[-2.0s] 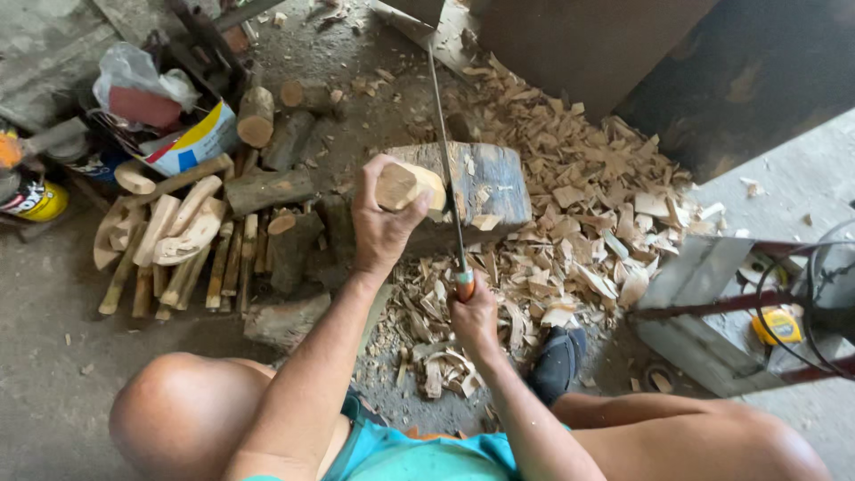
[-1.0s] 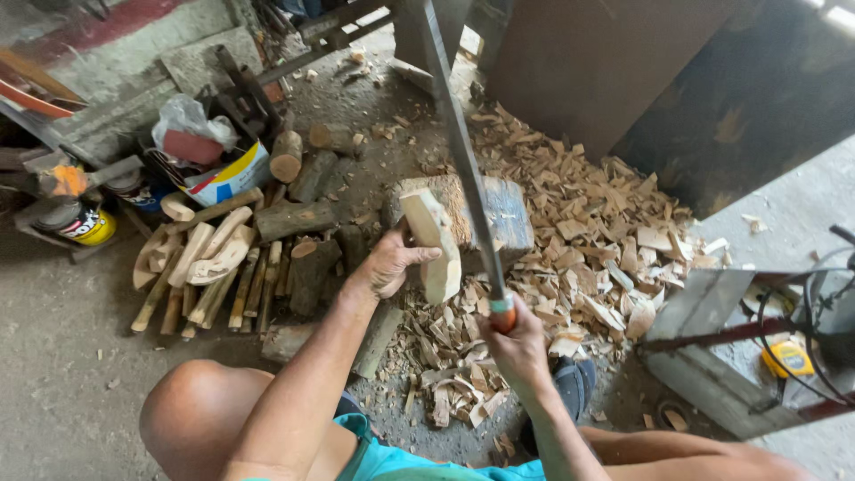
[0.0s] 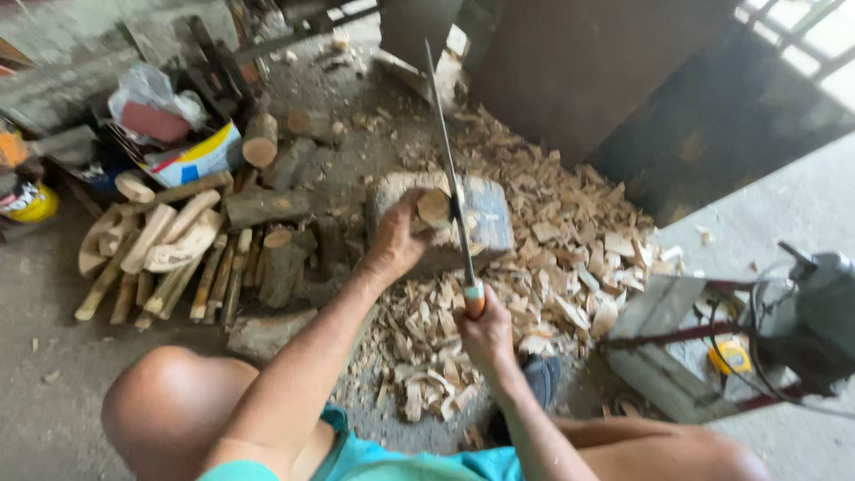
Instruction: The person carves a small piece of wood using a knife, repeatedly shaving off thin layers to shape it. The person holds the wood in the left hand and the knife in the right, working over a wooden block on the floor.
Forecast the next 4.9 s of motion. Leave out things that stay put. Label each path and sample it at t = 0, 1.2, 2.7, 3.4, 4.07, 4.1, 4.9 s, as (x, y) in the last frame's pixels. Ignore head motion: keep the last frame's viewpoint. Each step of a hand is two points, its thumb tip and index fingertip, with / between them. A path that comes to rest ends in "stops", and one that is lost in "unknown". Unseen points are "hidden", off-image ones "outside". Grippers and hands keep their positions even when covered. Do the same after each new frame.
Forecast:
long knife with orange handle: (453, 187) (439, 179) (447, 178) (451, 183) (454, 193) (453, 181) (466, 227)
pale partly carved piece of wood: (433, 211) (423, 205) (421, 189) (421, 194) (420, 204) (420, 200) (434, 220)
left hand: (449, 222)/(438, 193) (443, 219)/(427, 186) (444, 205)/(423, 176) (447, 207)/(424, 175) (442, 216)/(424, 182) (444, 215)/(424, 179) (450, 232)/(436, 193)
right hand: (461, 311)/(465, 299) (458, 300)/(460, 292) (454, 300)/(468, 293) (458, 306)/(470, 299) (457, 317)/(466, 306) (459, 313)/(468, 302) (459, 338)/(475, 333)

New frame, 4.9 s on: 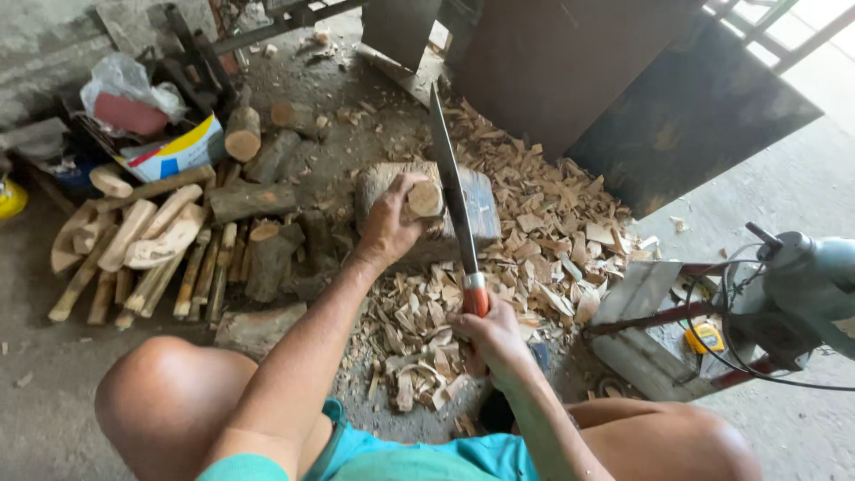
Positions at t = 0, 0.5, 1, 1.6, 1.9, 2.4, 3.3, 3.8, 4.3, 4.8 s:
long knife with orange handle: (457, 207) (489, 160) (531, 161) (512, 160) (458, 201) (450, 203) (440, 217) (434, 211) (433, 213) (438, 218)
pale partly carved piece of wood: (425, 202) (432, 194) (400, 225) (397, 229) (390, 236) (384, 230) (417, 224) (406, 228) (377, 244) (379, 252)
left hand: (441, 213)/(427, 175) (425, 186)/(406, 184) (405, 203)/(414, 219) (406, 202)/(414, 224) (397, 204)/(404, 218) (387, 204)/(401, 218) (420, 261)/(415, 207) (415, 274)/(402, 217) (369, 251)/(377, 218) (360, 224)/(392, 231)
right hand: (451, 314)/(466, 309) (480, 306)/(492, 301) (489, 277)/(501, 282) (469, 266)/(476, 266) (455, 298)/(462, 287) (447, 294)/(449, 282) (432, 305)/(441, 302) stops

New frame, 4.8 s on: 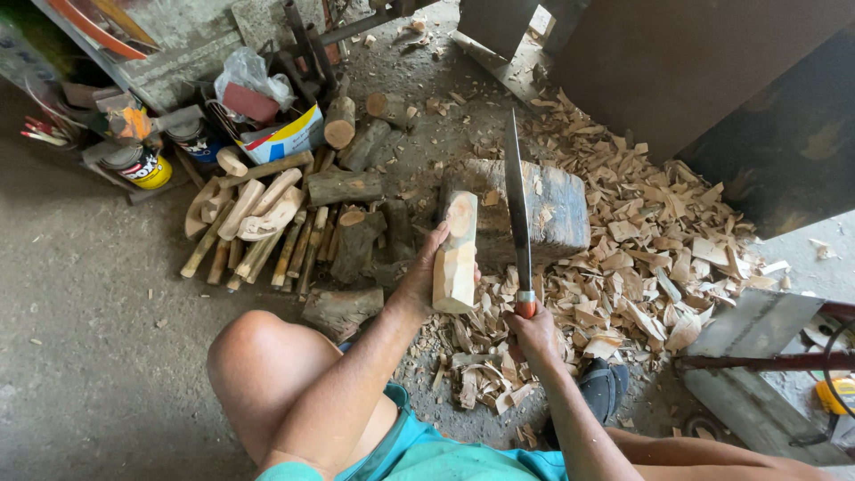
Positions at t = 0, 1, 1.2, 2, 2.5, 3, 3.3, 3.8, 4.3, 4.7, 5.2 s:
long knife with orange handle: (518, 220) (530, 189) (519, 143) (523, 182) (517, 166) (714, 177) (516, 191) (610, 214) (707, 170) (515, 189) (508, 169)
pale partly carved piece of wood: (456, 253) (478, 227) (480, 209) (501, 195) (499, 188) (497, 185) (488, 184) (499, 194) stops
left hand: (440, 224)/(471, 232) (472, 191)/(496, 207) (471, 176)/(488, 192) (512, 220)/(502, 167) (510, 217)/(502, 158) (509, 210)/(493, 159) (498, 201)/(485, 149) (506, 218)/(492, 167) (508, 218)/(496, 170) (503, 223)/(493, 173) (511, 224)/(497, 173)
right hand: (506, 315)/(516, 313) (519, 306)/(530, 303) (527, 291)/(534, 289) (508, 299)/(518, 292) (517, 294)/(519, 284) (585, 286)/(599, 282) (501, 296)/(509, 285) (549, 268)/(541, 278) (601, 264)/(608, 274) (491, 308)/(500, 300) (502, 288)/(504, 265)

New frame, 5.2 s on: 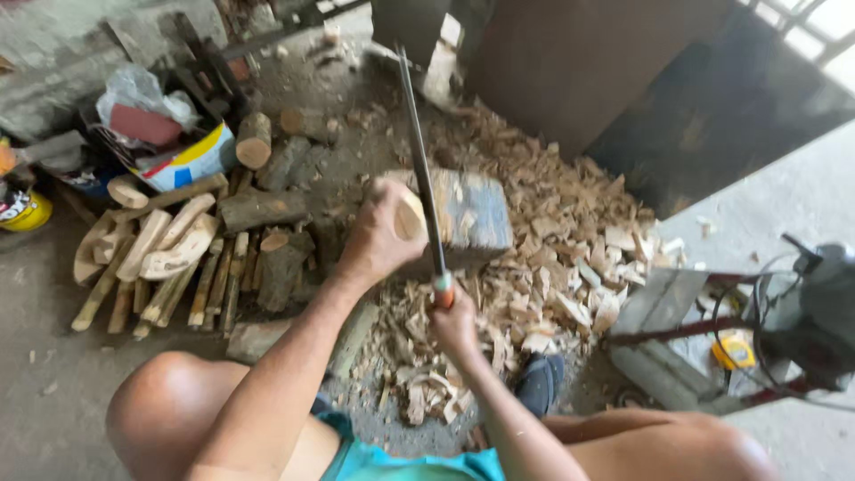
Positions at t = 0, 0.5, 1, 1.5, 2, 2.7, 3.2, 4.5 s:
long knife with orange handle: (423, 187) (568, 163) (441, 190) (433, 194) (445, 153) (446, 205) (434, 178) (511, 186)
pale partly carved piece of wood: (407, 215) (412, 207) (413, 220) (418, 220) (421, 212) (421, 222) (420, 225) (419, 262)
left hand: (429, 242)/(409, 194) (428, 233)/(411, 189) (429, 243)/(414, 194) (437, 246)/(424, 200) (437, 233)/(420, 191) (438, 243)/(424, 197) (435, 246)/(416, 204) (427, 295)/(421, 256)
right hand: (430, 304)/(429, 281) (497, 256)/(505, 261) (423, 312)/(431, 301) (438, 297)/(440, 273) (457, 286)/(461, 274) (422, 311)/(434, 301) (448, 278)/(450, 266) (495, 301)/(480, 311)

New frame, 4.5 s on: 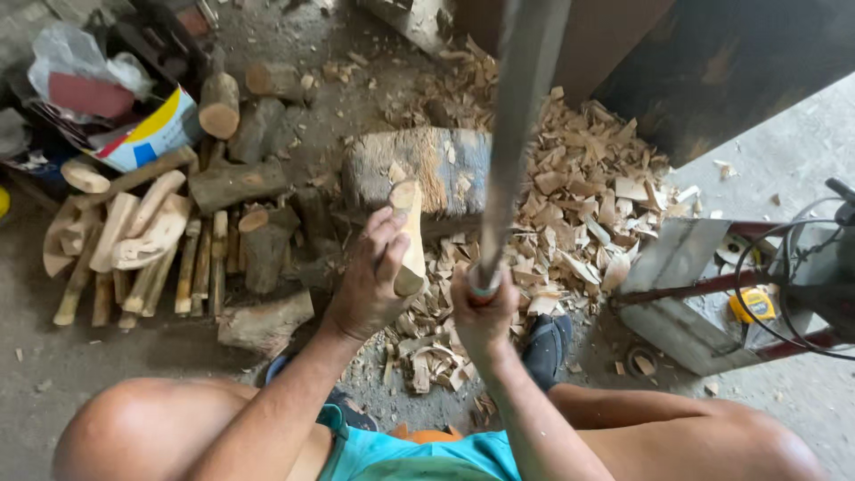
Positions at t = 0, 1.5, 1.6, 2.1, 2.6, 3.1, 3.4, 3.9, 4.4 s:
long knife with orange handle: (512, 140) (470, 141) (425, 192) (431, 179) (424, 185) (431, 188) (435, 194) (484, 119) (420, 177)
pale partly carved piece of wood: (406, 235) (400, 231) (397, 227) (384, 223) (392, 234) (397, 230) (389, 190) (383, 170) (380, 166)
left hand: (418, 269)/(407, 232) (418, 270)/(401, 233) (420, 273)/(399, 232) (394, 265)/(364, 229) (408, 281)/(402, 221) (414, 252)/(400, 205) (427, 216)/(395, 169) (371, 144)/(353, 123) (352, 115)/(369, 135)
right hand: (494, 277)/(478, 288) (449, 269)/(459, 273) (433, 282)/(437, 272) (429, 289)/(438, 284) (429, 296)/(438, 290) (431, 296)/(442, 292) (434, 303)/(444, 293) (455, 292)/(465, 297) (427, 312)/(433, 302)

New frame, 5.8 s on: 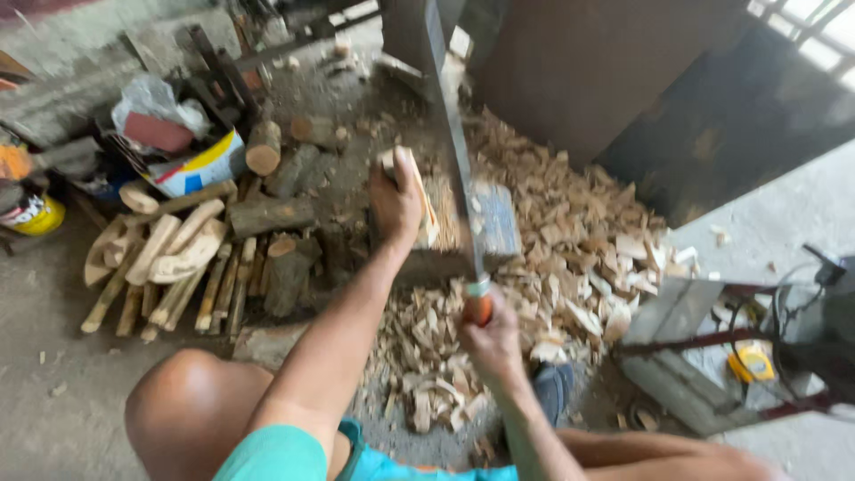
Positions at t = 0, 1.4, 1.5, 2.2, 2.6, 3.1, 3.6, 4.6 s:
long knife with orange handle: (458, 167) (445, 212) (446, 208) (448, 201) (487, 201) (510, 212) (561, 171) (449, 217)
pale partly carved piece of wood: (414, 195) (418, 188) (419, 183) (415, 180) (414, 187) (415, 188) (415, 181) (413, 172)
left hand: (399, 142)/(403, 153) (414, 141)/(408, 145) (418, 140)/(410, 141) (411, 147)/(409, 151) (403, 139)/(403, 150) (405, 140)/(406, 152) (409, 139)/(406, 149) (400, 116)/(405, 141)
right hand: (458, 315)/(463, 299) (446, 304)/(447, 300) (439, 314)/(444, 306) (443, 312)/(451, 309) (464, 285)/(467, 289) (463, 287)/(466, 283) (491, 283)/(498, 273) (432, 314)/(438, 305)

